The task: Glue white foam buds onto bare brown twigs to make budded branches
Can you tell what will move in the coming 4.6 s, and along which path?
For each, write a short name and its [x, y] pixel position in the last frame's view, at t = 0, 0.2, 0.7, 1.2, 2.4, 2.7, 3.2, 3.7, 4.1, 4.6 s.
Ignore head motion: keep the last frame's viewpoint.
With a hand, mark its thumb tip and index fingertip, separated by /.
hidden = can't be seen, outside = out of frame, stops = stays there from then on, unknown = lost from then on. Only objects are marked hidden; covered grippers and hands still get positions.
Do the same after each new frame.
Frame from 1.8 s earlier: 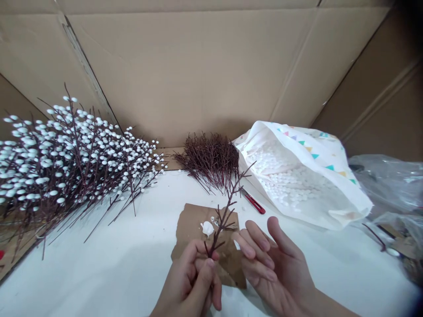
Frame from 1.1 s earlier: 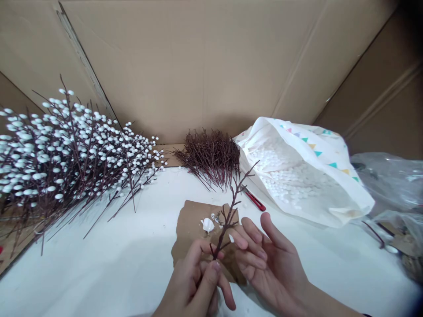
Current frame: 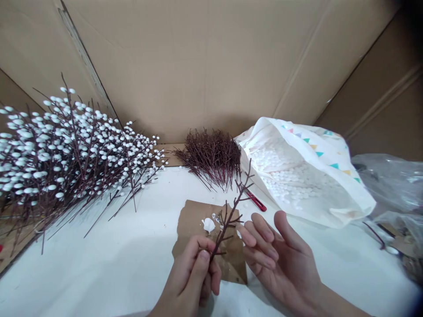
left hand: [208, 244]/[216, 258] [211, 246]/[213, 264] [212, 248]/[214, 267] [211, 249]/[214, 266] [213, 251]/[212, 269] [216, 255]/[213, 274] [212, 252]/[210, 273] [216, 255]/[209, 275] [215, 255]/[210, 276] [210, 249]/[207, 270]
right hand: [274, 211]/[275, 242] [274, 210]/[275, 242] [266, 212]/[268, 244] [265, 212]/[264, 244] [276, 205]/[276, 236] [277, 205]/[276, 236] [281, 201]/[279, 227] [286, 199]/[284, 229] [284, 197]/[281, 225] [289, 202]/[286, 237]

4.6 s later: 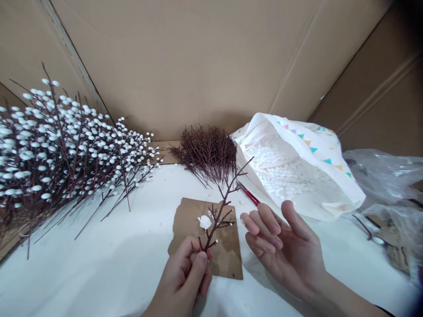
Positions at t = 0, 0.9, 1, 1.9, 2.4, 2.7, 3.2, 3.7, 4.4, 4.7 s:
bare brown twig: [221, 209] [226, 208] [228, 208] [228, 211] [233, 213] [236, 215] [220, 206] [219, 210] [227, 214] [229, 215]
left hand: [206, 247]/[202, 268] [207, 250]/[202, 269] [207, 252]/[203, 268] [210, 251]/[202, 271] [209, 255]/[204, 272] [211, 258]/[204, 274] [205, 248]/[203, 274] [204, 247]/[211, 277] [209, 254]/[214, 280] [209, 254]/[213, 282]
right hand: [284, 198]/[281, 234] [272, 202]/[271, 237] [273, 201]/[272, 236] [293, 200]/[283, 235] [304, 212]/[280, 246] [304, 211]/[279, 244] [308, 200]/[290, 238] [294, 195]/[286, 232] [286, 197]/[281, 235] [283, 197]/[277, 234]

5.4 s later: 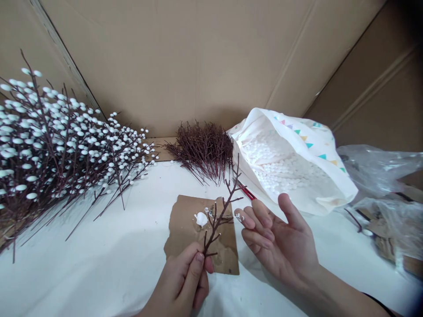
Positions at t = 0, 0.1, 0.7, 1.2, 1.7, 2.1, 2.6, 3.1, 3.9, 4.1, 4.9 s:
bare brown twig: [223, 210] [222, 209] [222, 209] [224, 210] [220, 206] [199, 203] [204, 205] [210, 207] [213, 209] stops
left hand: [204, 250]/[208, 277] [203, 249]/[208, 277] [203, 248]/[208, 275] [205, 250]/[209, 278] [201, 247]/[206, 276] [180, 242]/[182, 263] [180, 245]/[174, 263] [183, 250]/[175, 266] [183, 251]/[175, 267] [183, 252]/[175, 268] [184, 252]/[179, 266]
right hand: [276, 194]/[275, 227] [275, 194]/[275, 228] [271, 195]/[270, 232] [271, 195]/[271, 233] [276, 196]/[269, 240] [294, 175]/[285, 228] [272, 181]/[267, 225] [264, 180]/[258, 224] [258, 179]/[256, 222] [255, 179]/[255, 220] [288, 175]/[282, 230]

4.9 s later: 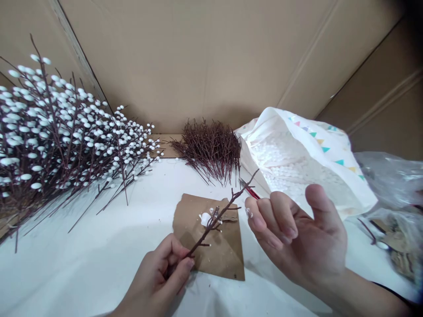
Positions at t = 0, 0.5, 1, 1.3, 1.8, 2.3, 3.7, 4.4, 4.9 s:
right hand: [316, 180]/[309, 242] [291, 180]/[297, 233] [289, 178]/[294, 229] [288, 178]/[294, 228] [302, 172]/[300, 218] [296, 171]/[297, 216] [286, 174]/[289, 210] [290, 171]/[294, 209] [288, 172]/[289, 207]

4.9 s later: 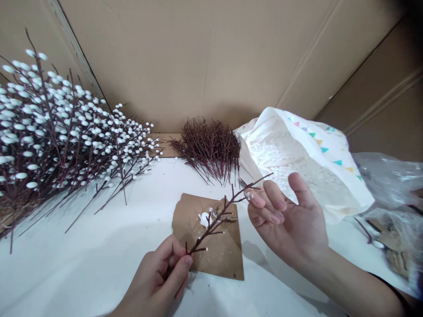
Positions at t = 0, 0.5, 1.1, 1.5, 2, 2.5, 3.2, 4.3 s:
right hand: [289, 172]/[289, 207] [287, 174]/[287, 206] [290, 166]/[292, 200] [292, 166]/[297, 201] [290, 166]/[298, 201] [289, 169]/[297, 200] [288, 171]/[299, 200] [281, 171]/[301, 201]

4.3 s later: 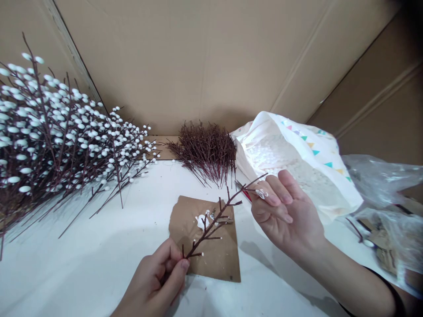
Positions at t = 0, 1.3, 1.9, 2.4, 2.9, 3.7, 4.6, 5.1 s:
bare brown twig: [219, 213] [216, 215] [214, 213] [216, 216] [216, 217] [215, 216] [189, 202] [196, 216]
left hand: [186, 258]/[176, 278] [187, 256]/[180, 272] [185, 255]/[176, 272] [185, 257]/[179, 273] [187, 258]/[179, 273] [186, 255]/[179, 273] [143, 213]/[147, 215] [145, 219]/[150, 222]
right hand: [274, 173]/[292, 202] [276, 172]/[292, 204] [288, 164]/[299, 206] [289, 163]/[299, 205] [282, 169]/[295, 206] [306, 165]/[303, 213] [242, 287]/[236, 258] outside/[236, 268]

